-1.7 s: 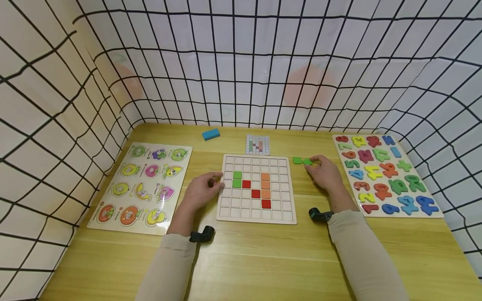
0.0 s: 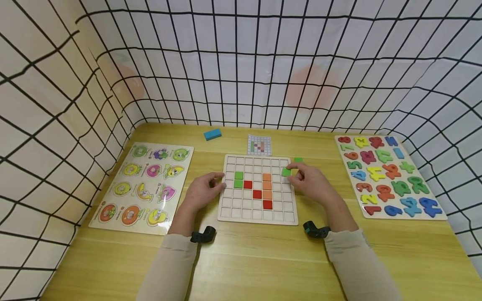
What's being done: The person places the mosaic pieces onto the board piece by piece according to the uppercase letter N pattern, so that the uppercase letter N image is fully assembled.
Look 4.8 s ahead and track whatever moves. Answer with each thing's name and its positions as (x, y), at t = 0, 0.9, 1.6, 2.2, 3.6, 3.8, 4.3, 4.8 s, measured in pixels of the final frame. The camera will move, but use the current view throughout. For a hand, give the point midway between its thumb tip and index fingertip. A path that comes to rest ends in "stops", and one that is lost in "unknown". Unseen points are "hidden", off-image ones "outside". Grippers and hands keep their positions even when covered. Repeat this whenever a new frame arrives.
green square mosaic tile: (286, 172) (258, 186) (241, 191) (239, 192) stops
right hand: (290, 173) (262, 187) (244, 191) (242, 192) (243, 190) (247, 188) (271, 181) (294, 167)

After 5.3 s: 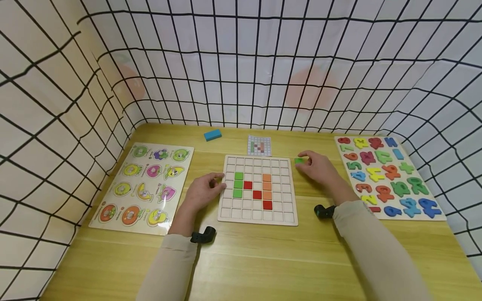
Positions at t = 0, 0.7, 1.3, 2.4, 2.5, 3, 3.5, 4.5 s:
green square mosaic tile: (298, 161) (299, 162) (299, 161) (298, 161) (298, 161) (298, 161) (296, 162) (285, 174)
right hand: (300, 161) (300, 161) (301, 161) (301, 162) (302, 162) (301, 162) (300, 163) (287, 176)

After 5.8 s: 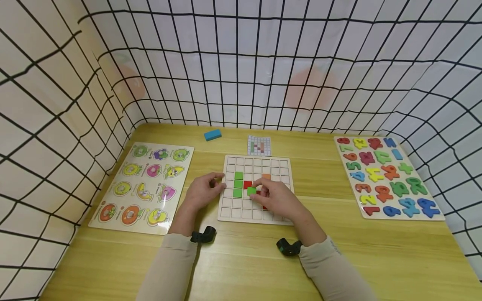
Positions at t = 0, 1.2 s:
green square mosaic tile: (252, 191) (237, 202)
right hand: (254, 193) (239, 203)

